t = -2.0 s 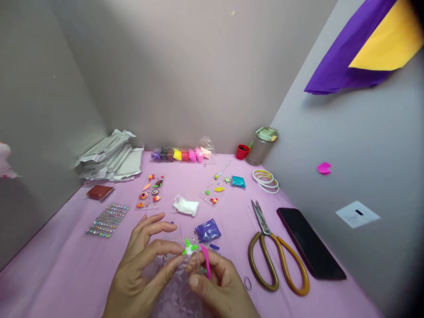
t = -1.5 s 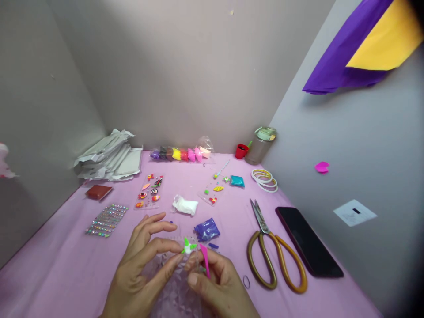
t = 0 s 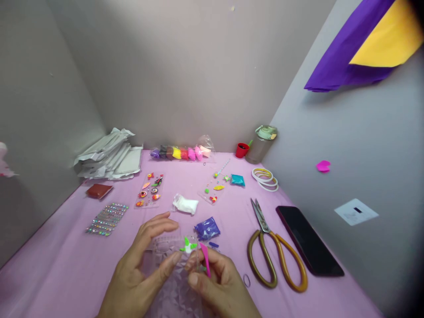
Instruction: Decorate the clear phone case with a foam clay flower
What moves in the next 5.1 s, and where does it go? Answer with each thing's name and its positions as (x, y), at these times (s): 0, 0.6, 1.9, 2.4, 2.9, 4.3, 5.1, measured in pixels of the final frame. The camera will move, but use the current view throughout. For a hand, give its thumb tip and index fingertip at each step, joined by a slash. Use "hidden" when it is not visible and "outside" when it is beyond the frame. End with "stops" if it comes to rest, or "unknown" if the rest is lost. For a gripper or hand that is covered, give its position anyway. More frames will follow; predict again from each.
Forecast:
left hand: (173, 248)/(174, 231) (177, 244)/(172, 224) stops
right hand: (190, 277)/(191, 270) (188, 280)/(190, 274) (185, 288)/(188, 278) (187, 281)/(189, 278) (186, 283)/(188, 275) stops

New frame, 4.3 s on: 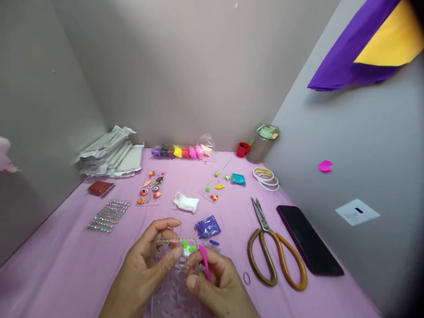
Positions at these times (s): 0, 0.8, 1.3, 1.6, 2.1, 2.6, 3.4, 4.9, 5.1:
left hand: (180, 239)/(176, 224) (178, 238)/(176, 225) (175, 249)/(178, 248) (173, 245)/(173, 237) (176, 241)/(170, 230) (177, 243)/(171, 229) (169, 250)/(177, 251) (171, 244)/(171, 231) (177, 245)/(171, 226)

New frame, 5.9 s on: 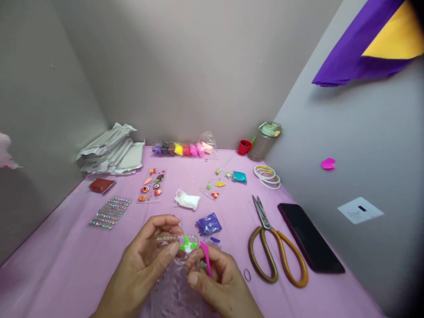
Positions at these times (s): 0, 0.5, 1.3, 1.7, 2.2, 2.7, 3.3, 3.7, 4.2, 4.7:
clear phone case with clay flower: (176, 278) (173, 284) (174, 279) (180, 265) (181, 266) (181, 270) stops
pink plastic sculpting tool: (208, 262) (205, 266) (209, 258) (221, 231) (216, 231) (216, 234) (217, 278) (214, 282) (233, 260) (225, 257)
left hand: (177, 235)/(174, 225) (179, 238)/(179, 235) (176, 234)/(184, 227) (186, 237)/(184, 241) (186, 241)/(182, 254) (187, 243)/(183, 259) (186, 244)/(181, 255) stops
right hand: (188, 278)/(190, 272) (184, 284)/(186, 278) (192, 277)/(190, 269) (204, 233)/(200, 237) (199, 236)/(199, 243) (198, 238)/(201, 246) (212, 261)/(199, 244) (208, 263)/(196, 245) (213, 247)/(204, 238) (211, 248)/(199, 241)

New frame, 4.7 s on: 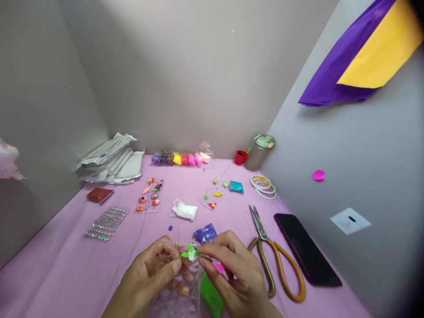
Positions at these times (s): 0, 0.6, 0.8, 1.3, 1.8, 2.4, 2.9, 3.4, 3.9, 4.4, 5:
pink plastic sculpting tool: (221, 269) (221, 269) (218, 250) (215, 254) (218, 247) (217, 257) (231, 253) (235, 223) (230, 242) (238, 246) (231, 255)
left hand: (185, 256)/(179, 267) (185, 258)/(178, 268) (186, 257)/(178, 269) (186, 259)/(180, 272) (184, 255)/(177, 268) (186, 254)/(175, 269) (188, 253)/(179, 259) (185, 253)/(179, 259) (185, 253)/(175, 262) (185, 250)/(186, 245) (185, 251)/(184, 247)
right hand: (208, 259)/(196, 253) (208, 260)/(198, 254) (205, 254)/(201, 248) (198, 258)/(203, 264) (215, 238)/(204, 258) (206, 254)/(203, 261) (222, 245)/(210, 237) (236, 231)/(229, 218) (231, 229)/(215, 249) (229, 243)/(221, 247) (224, 255)/(211, 259)

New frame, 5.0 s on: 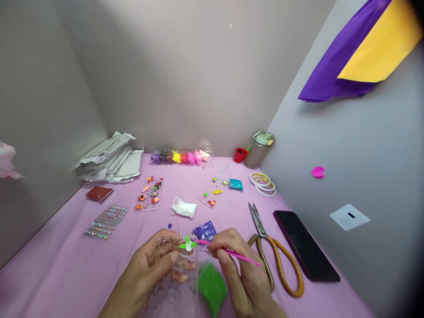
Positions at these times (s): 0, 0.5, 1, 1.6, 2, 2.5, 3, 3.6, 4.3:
clear phone case with clay flower: (174, 277) (175, 278) (175, 283) stops
pink plastic sculpting tool: (229, 252) (248, 245) (219, 260) (215, 265) (219, 262) (215, 266) (230, 247) (214, 247) (213, 249)
left hand: (183, 248)/(182, 244) (183, 249)/(182, 245) (188, 254)/(186, 251) (190, 255)/(188, 256) stops
right hand: (222, 252)/(209, 255) (233, 242)/(221, 253) (209, 253)/(197, 250) (207, 257)/(200, 258) (210, 258)/(200, 254) (206, 260)/(198, 258) (213, 245)/(212, 248) (200, 249)/(198, 255) (198, 251)/(201, 261)

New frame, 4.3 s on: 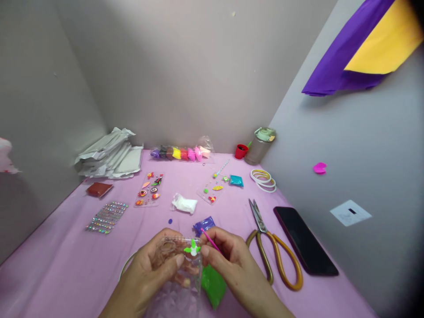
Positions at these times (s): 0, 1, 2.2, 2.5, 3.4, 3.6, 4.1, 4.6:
pink plastic sculpting tool: (214, 244) (207, 249) stops
left hand: (189, 251)/(187, 249) (184, 244)/(182, 242) (168, 249)/(183, 248) (165, 248)/(178, 250) (164, 248)/(176, 250) (168, 243)/(168, 228) (175, 242)/(170, 226) (176, 241)/(171, 226)
right hand: (198, 245)/(201, 255) (190, 258)/(189, 263) (188, 258)/(187, 263) (188, 260)/(187, 265) (188, 259)/(187, 265) (189, 257)/(188, 264) (188, 261)/(185, 267) (188, 261)/(186, 267)

